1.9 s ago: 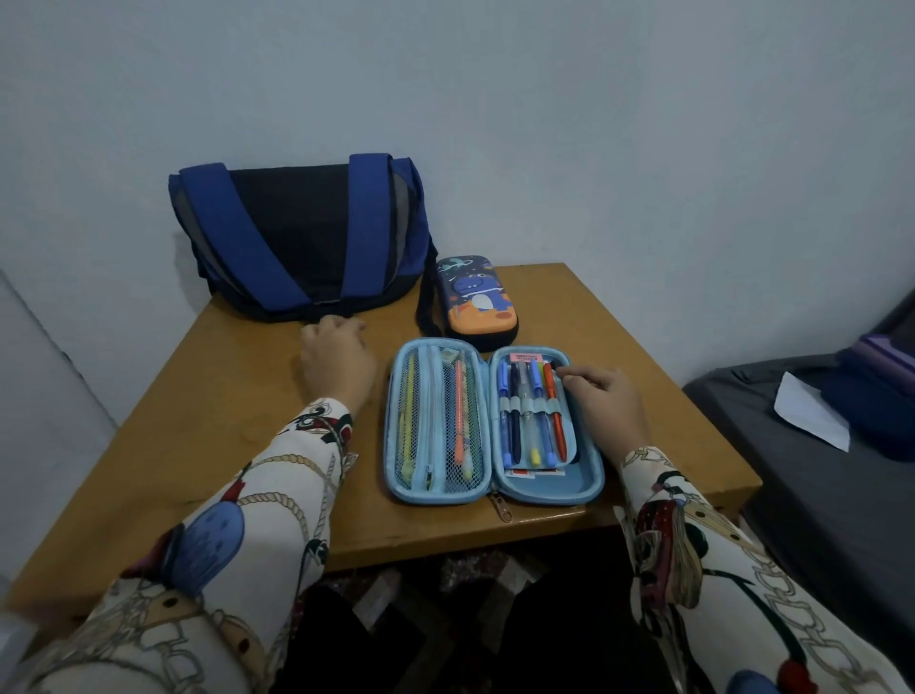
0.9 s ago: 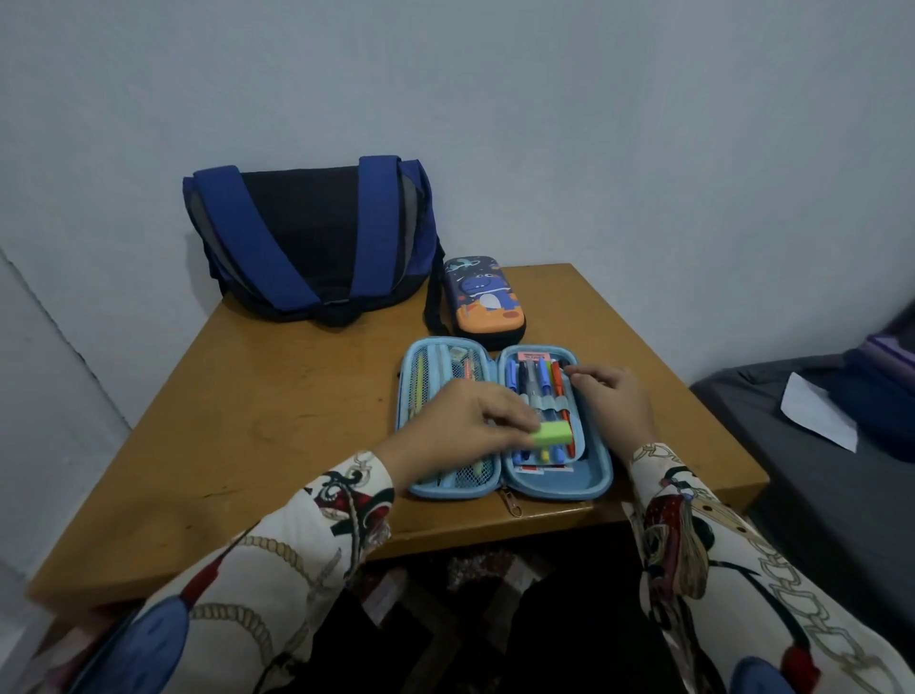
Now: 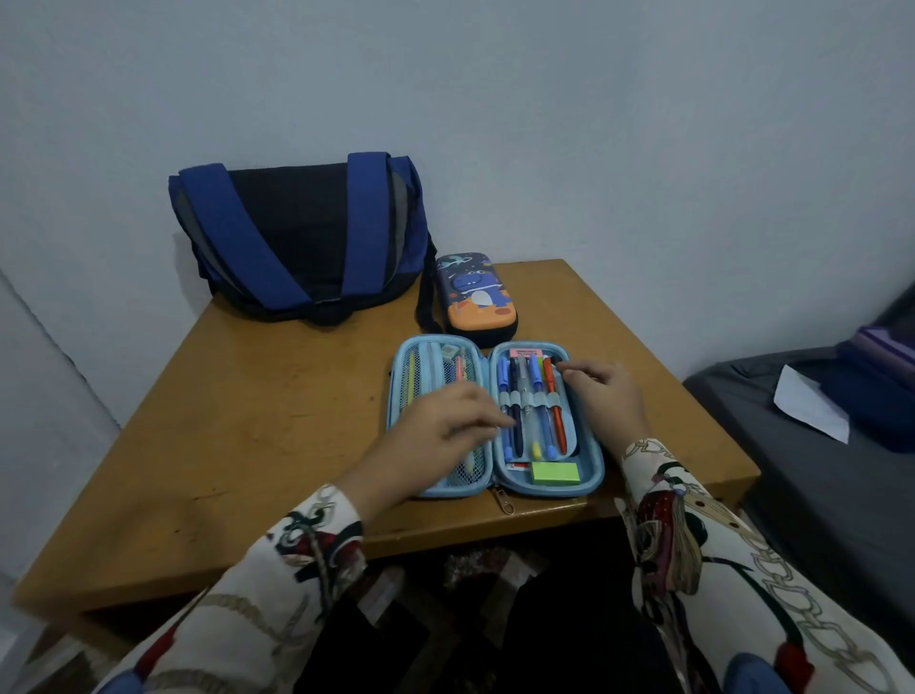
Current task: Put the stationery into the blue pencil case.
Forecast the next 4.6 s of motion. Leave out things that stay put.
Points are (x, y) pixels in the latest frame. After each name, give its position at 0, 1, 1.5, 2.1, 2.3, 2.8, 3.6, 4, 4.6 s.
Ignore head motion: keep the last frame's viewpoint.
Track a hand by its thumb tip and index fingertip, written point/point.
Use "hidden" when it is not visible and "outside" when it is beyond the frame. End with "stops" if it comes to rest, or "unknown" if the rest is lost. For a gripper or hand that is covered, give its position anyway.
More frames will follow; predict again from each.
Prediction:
blue space-print pencil case: (495, 419) (495, 419) (495, 419) (495, 419) (495, 419) (496, 411) (504, 400) (492, 399) (507, 398)
left hand: (489, 425)/(509, 423) (437, 463)/(438, 470) (435, 467)/(436, 472) (375, 418)/(389, 395) (373, 418)/(391, 405) (398, 406)/(409, 384) (489, 377)/(493, 341) (491, 369)/(493, 336) (483, 346)/(480, 352)
right hand: (565, 371)/(552, 368) (567, 376)/(549, 374) (569, 378)/(550, 377) (592, 387)/(582, 366) (575, 381)/(566, 377) (569, 365)/(554, 354) (542, 338)/(490, 356) (524, 347)/(484, 359) (538, 355)/(520, 368)

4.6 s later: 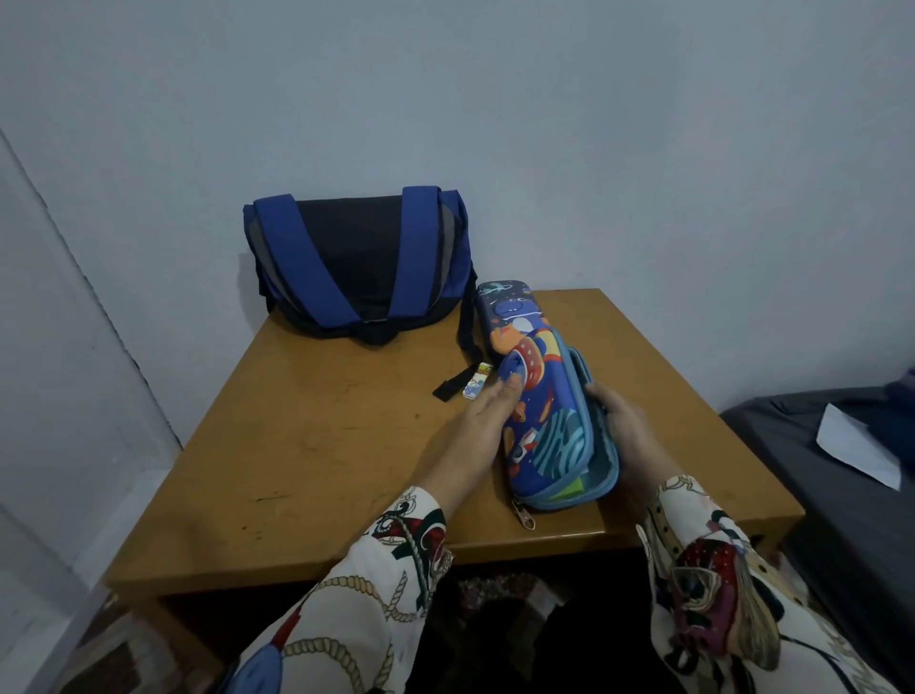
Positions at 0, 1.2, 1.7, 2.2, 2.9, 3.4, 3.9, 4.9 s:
blue space-print pencil case: (550, 422) (543, 439) (544, 438) (542, 437) stops
yellow and white eraser: (478, 379) (478, 379) (478, 379) (478, 379) (478, 379) (478, 379) (478, 379) (400, 392)
left hand: (532, 372)/(524, 377) (451, 367)/(445, 353) (474, 349)/(477, 362) (413, 388)/(422, 383) (446, 398)/(427, 416) (446, 414)/(429, 433) (447, 417)/(431, 432) (404, 392)/(389, 392)
right hand: (580, 383)/(561, 394) (595, 397)/(585, 403) (599, 401)/(582, 400) (606, 402)/(595, 391) (484, 482)/(506, 477) (492, 480)/(516, 476) (477, 411)/(493, 415) (470, 419)/(493, 422)

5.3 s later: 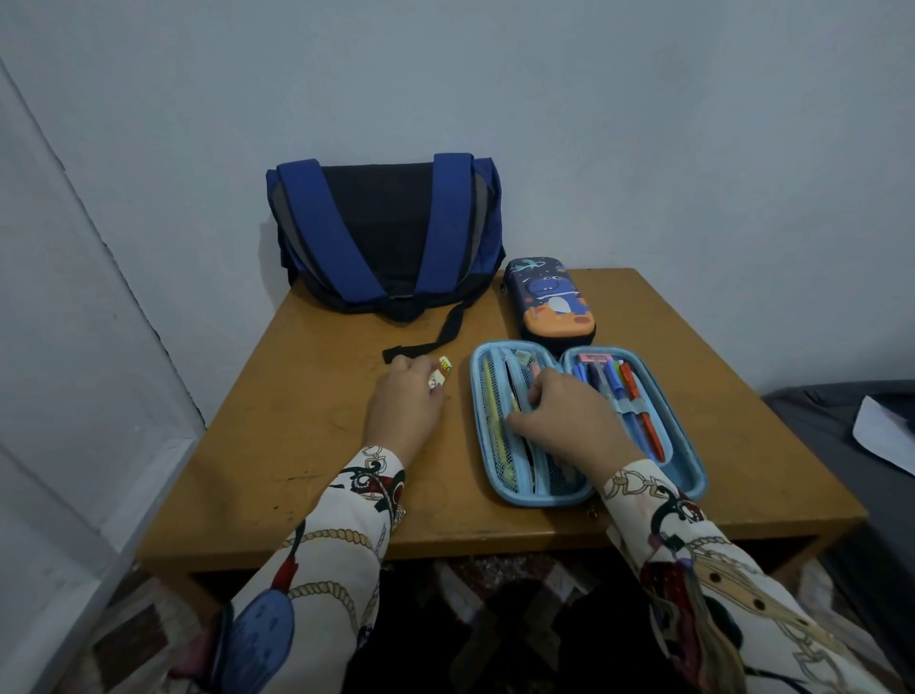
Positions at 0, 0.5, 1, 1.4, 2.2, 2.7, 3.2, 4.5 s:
yellow and white eraser: (440, 372) (468, 356) (507, 386) hidden hidden hidden hidden hidden
left hand: (438, 381)/(436, 358) (470, 376)/(474, 364) (514, 410)/(518, 407) (518, 412)/(530, 398) (479, 375)/(476, 409) (475, 375)/(466, 415) stops
right hand: (508, 411)/(532, 401) (534, 402)/(537, 393) (535, 399)/(540, 385) (532, 398)/(541, 386) (509, 351)/(519, 364) (500, 360)/(519, 368) (513, 389)/(534, 395) (570, 419)/(578, 438)

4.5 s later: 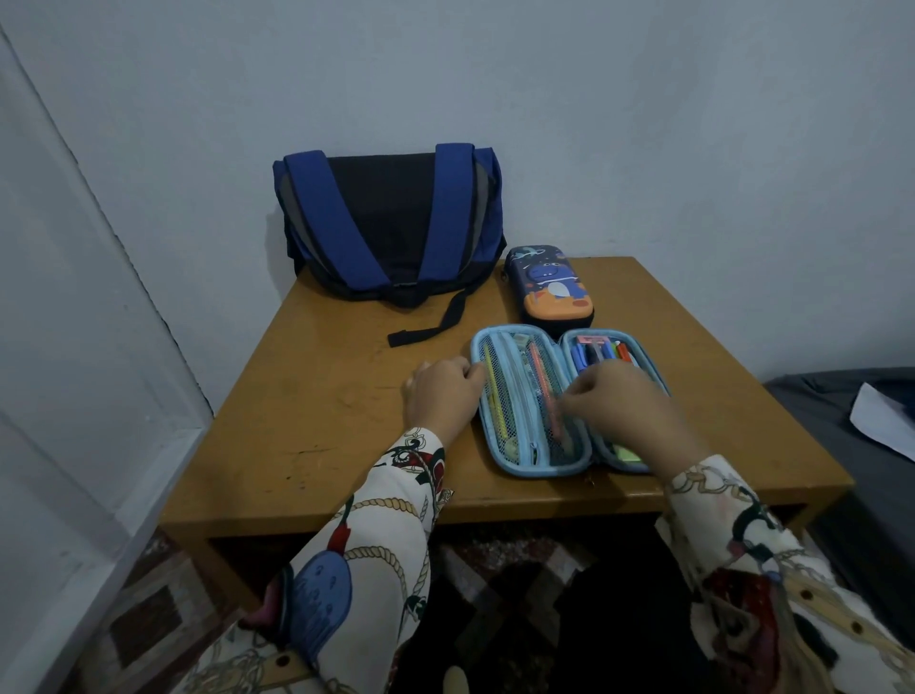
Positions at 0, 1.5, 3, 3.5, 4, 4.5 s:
blue space-print pencil case: (570, 402) (553, 390) (455, 331) (460, 335) (490, 348) (519, 374)
left hand: (479, 358)/(468, 395) (530, 369)/(535, 339) (464, 315)/(444, 328) (469, 321)/(450, 332) (491, 332)/(481, 337) (520, 357)/(517, 360)
right hand: (568, 394)/(576, 412) (555, 352)/(569, 370) (502, 390)/(518, 402) (544, 384)/(545, 390) (580, 368)/(580, 378) (578, 368)/(578, 379)

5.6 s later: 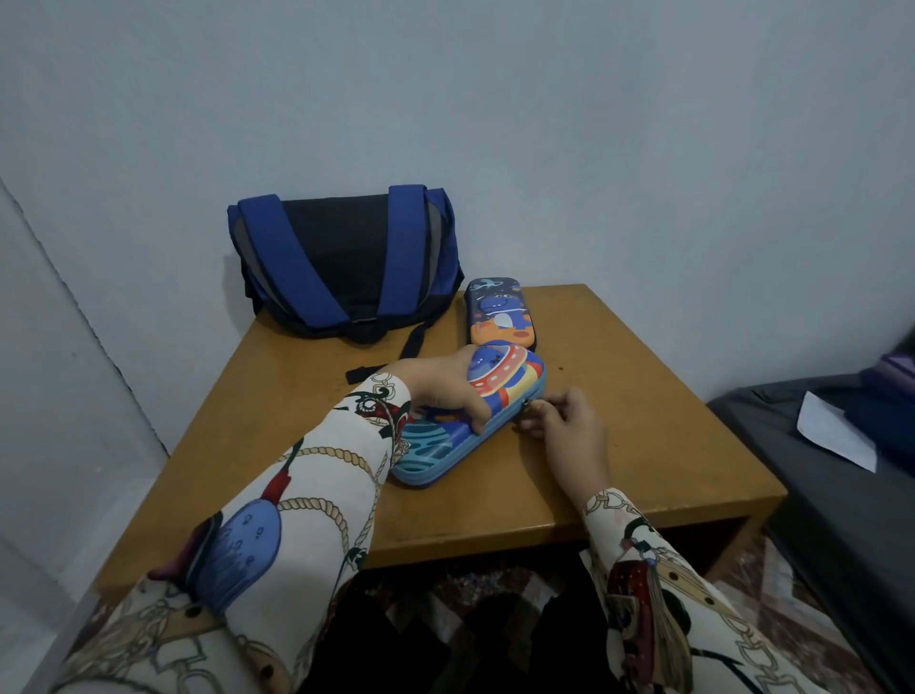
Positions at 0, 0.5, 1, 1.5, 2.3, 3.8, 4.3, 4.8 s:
blue space-print pencil case: (465, 412) (467, 412) (470, 408) (467, 396) (482, 401) (575, 320) (579, 321) (583, 322)
left hand: (484, 428)/(481, 360) (468, 436)/(486, 359) (512, 426)/(489, 365) (477, 431)/(502, 354) (479, 427)/(534, 379) (457, 394)/(459, 372) (461, 392)/(459, 371) (500, 314)/(476, 309)
right hand: (540, 402)/(538, 406) (571, 396)/(565, 397) (574, 401)/(563, 393) (577, 394)/(567, 387) (568, 389)/(565, 382) (607, 313)/(617, 321) (557, 346)/(619, 325) (568, 344)/(622, 325)

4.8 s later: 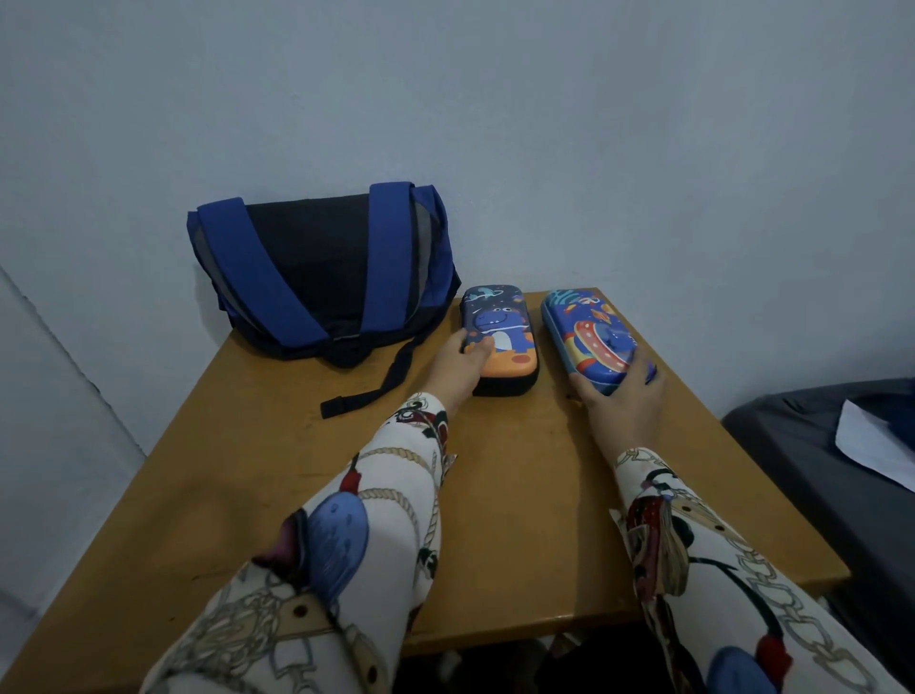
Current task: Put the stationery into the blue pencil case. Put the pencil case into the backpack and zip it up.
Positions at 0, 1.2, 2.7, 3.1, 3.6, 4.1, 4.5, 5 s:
blue and black backpack: (323, 270) (323, 270) (323, 270) (321, 282) (314, 288) (316, 291) (323, 284) (308, 231)
left hand: (495, 337)/(469, 327) (339, 395)/(341, 377) (324, 396)/(335, 383) (323, 394)/(333, 385) (267, 357)/(274, 359) (238, 305)/(207, 257) (240, 272)/(201, 207) (271, 210)/(331, 126)
right hand: (576, 370)/(640, 346) (580, 362)/(616, 338) (406, 371)/(412, 375) (357, 314)/(390, 324) (409, 288)/(421, 302) (420, 294)/(435, 256) (435, 314)/(444, 250) (395, 261)/(405, 277)

